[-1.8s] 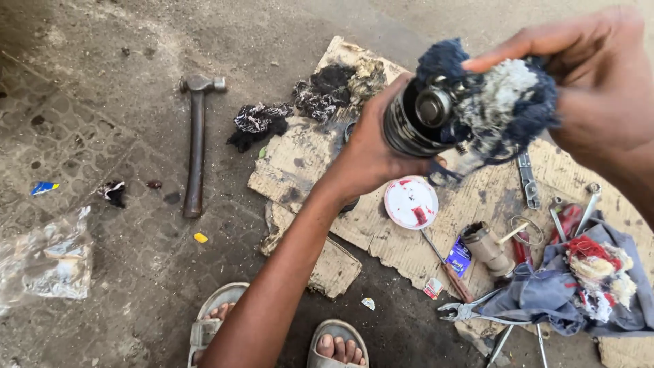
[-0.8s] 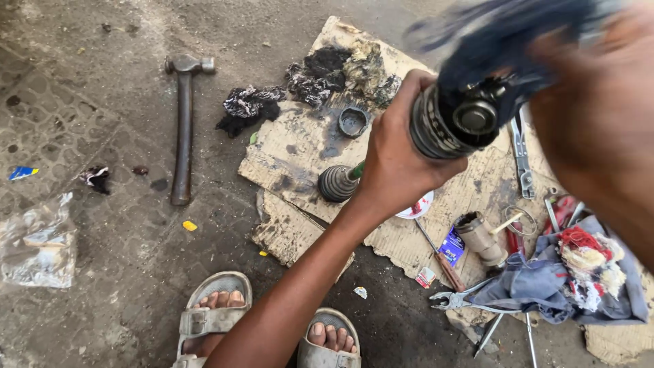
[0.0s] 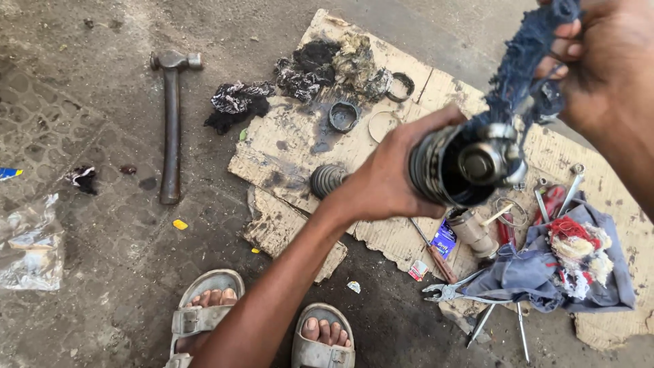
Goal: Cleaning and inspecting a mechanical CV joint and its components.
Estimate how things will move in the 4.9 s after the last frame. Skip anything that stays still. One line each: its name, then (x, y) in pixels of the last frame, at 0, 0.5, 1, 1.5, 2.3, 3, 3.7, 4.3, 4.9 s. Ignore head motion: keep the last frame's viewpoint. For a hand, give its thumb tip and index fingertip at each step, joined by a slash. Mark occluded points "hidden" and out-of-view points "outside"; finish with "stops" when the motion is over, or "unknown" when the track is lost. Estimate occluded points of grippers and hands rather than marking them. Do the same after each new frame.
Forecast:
CV axle with tripod joint and rubber boots: (458, 164) (429, 138) (448, 143) (438, 99) (419, 96) (429, 128) (397, 157) (387, 136) (408, 179)
dark blue and white yarn rag: (525, 67) (519, 87) (472, 83) (593, 94) (524, 138) (587, 43) (460, 108) (415, 96) (451, 176)
left hand: (450, 217)/(474, 127) (444, 197)/(446, 103) (441, 192)/(460, 120) (450, 157)/(433, 64) (431, 151)/(395, 63) (410, 173)/(432, 148) (402, 206)/(413, 138) (407, 185)/(394, 111) (415, 223)/(441, 161)
right hand: (582, 12)/(581, 19) (516, 129)/(506, 39) (525, 73)/(492, 64) (583, 131)/(558, 90) (528, 154)/(520, 154) (625, 39)/(616, 30) (492, 156)/(485, 122) (444, 143)/(388, 96) (413, 156)/(430, 158)

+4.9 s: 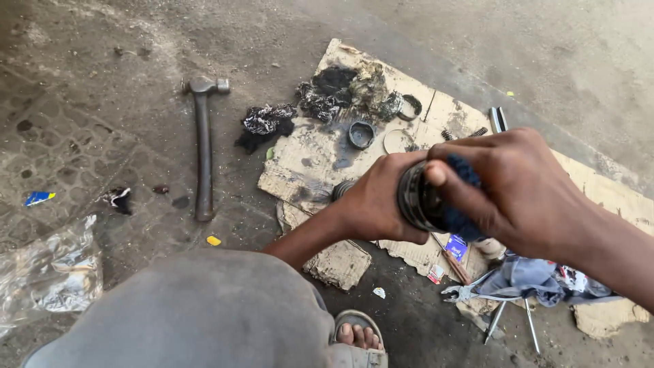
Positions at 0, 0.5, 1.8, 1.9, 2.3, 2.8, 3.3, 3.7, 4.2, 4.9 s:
CV axle with tripod joint and rubber boots: (417, 198) (428, 205) (417, 190) (417, 191) (418, 197) (440, 209) (445, 178) (429, 172) (411, 163) (428, 184)
dark blue and white yarn rag: (462, 198) (599, 121) (454, 159) (453, 161) (448, 158) (463, 85) (579, 101) (549, 114) (466, 151) (433, 124)
left hand: (427, 241)/(446, 180) (418, 248)/(450, 188) (410, 233)/(434, 182) (412, 235)/(438, 181) (417, 238)/(439, 173) (419, 251)/(457, 194) (450, 234)/(456, 147) (447, 214)/(424, 136) (441, 204)/(427, 130) (443, 221)/(431, 147)
right hand: (429, 183)/(438, 180) (490, 174)/(478, 158) (475, 200)/(447, 154) (466, 196)/(442, 169) (448, 168)/(436, 174) (450, 97)/(470, 109) (564, 91)/(562, 73) (559, 106)/(549, 96) (471, 193)/(461, 172) (441, 129)/(438, 143)

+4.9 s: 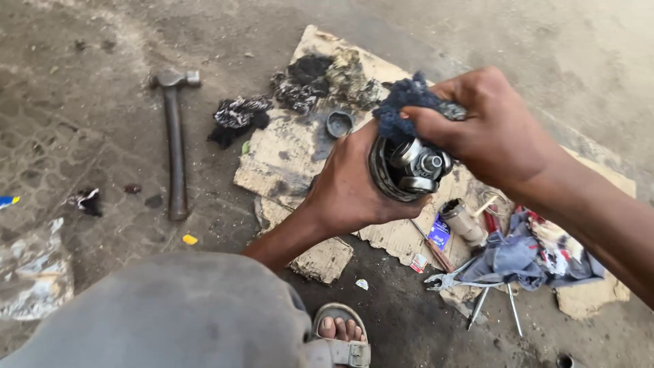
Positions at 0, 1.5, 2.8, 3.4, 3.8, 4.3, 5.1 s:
CV axle with tripod joint and rubber boots: (407, 167) (389, 136) (391, 113) (390, 104) (382, 98) (381, 109) (384, 125)
dark blue and white yarn rag: (409, 104) (419, 113) (500, 91) (448, 131) (439, 115) (441, 117) (431, 132)
left hand: (424, 203)/(409, 128) (418, 170)/(401, 101) (419, 161)/(403, 82) (420, 151)/(384, 72) (414, 141)/(371, 68) (408, 159)/(381, 75) (404, 172)/(404, 91)
right hand: (416, 109)/(415, 123) (425, 139)/(424, 83) (515, 95)/(525, 71) (423, 118)/(432, 106) (429, 115)/(428, 97) (420, 120)/(424, 91) (454, 133)/(435, 110)

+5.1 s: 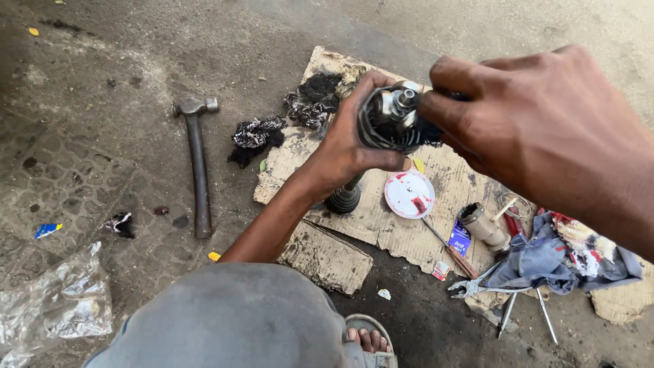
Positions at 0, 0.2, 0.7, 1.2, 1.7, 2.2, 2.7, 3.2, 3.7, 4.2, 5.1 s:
CV axle with tripod joint and rubber boots: (386, 123) (377, 118) (383, 143) (388, 174) (389, 156) (379, 158) (387, 181) (394, 177) (389, 177) (391, 146) (400, 165)
dark blue and white yarn rag: (431, 127) (464, 84) (504, 80) (499, 121) (420, 110) (411, 130) (420, 206) (422, 205) (395, 215) (402, 173) (411, 185)
left hand: (408, 166)/(404, 90) (396, 158)/(389, 86) (400, 188)/(405, 107) (396, 216)/(413, 144) (405, 201)/(409, 119) (393, 209)/(403, 134) (380, 230)/(416, 168) (387, 230)/(424, 172) (378, 218)/(418, 156) (398, 202)/(430, 125) (427, 194)/(418, 141)
right hand: (453, 126)/(434, 105) (470, 97)/(453, 65) (508, 75)/(512, 41) (542, 109)/(525, 88) (436, 157)/(442, 118) (436, 173)/(430, 125) (434, 228)/(441, 217) (446, 207)/(451, 194) (469, 194)/(448, 172) (392, 232)/(394, 210) (420, 238)/(424, 237)

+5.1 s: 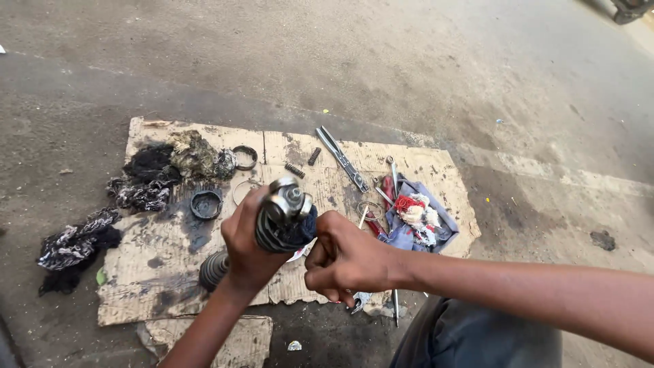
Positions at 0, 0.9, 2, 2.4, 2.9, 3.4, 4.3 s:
CV axle with tripod joint and rubber boots: (281, 217) (287, 220) (298, 214) (287, 218) (279, 207) (267, 232) (296, 207)
left hand: (314, 232)/(288, 191) (298, 251)/(280, 178) (305, 217)/(280, 191) (302, 244)/(275, 193) (304, 237)/(289, 193) (282, 249)/(259, 194) (311, 212)/(294, 175)
right hand: (321, 276)/(324, 274) (313, 274)/(319, 255) (309, 240)/(311, 236) (300, 249)/(316, 248) (295, 269)/(305, 265) (297, 268)/(319, 244) (315, 214)/(311, 232)

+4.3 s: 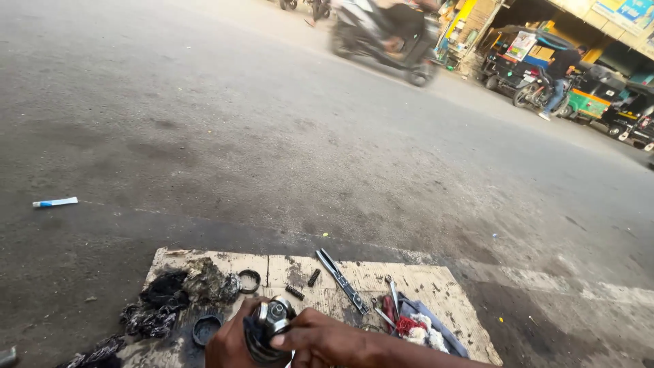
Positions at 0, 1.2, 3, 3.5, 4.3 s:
CV axle with tripod joint and rubber boots: (269, 328) (242, 324) (253, 361) outside outside
dark blue and white yarn rag: hidden (327, 230) hidden (334, 308) outside
left hand: (284, 332)/(265, 295) (265, 352)/(240, 305) outside/(252, 324) outside/(257, 338) outside/(256, 338)
right hand: (280, 337)/(281, 356) (337, 225)/(335, 240) unknown

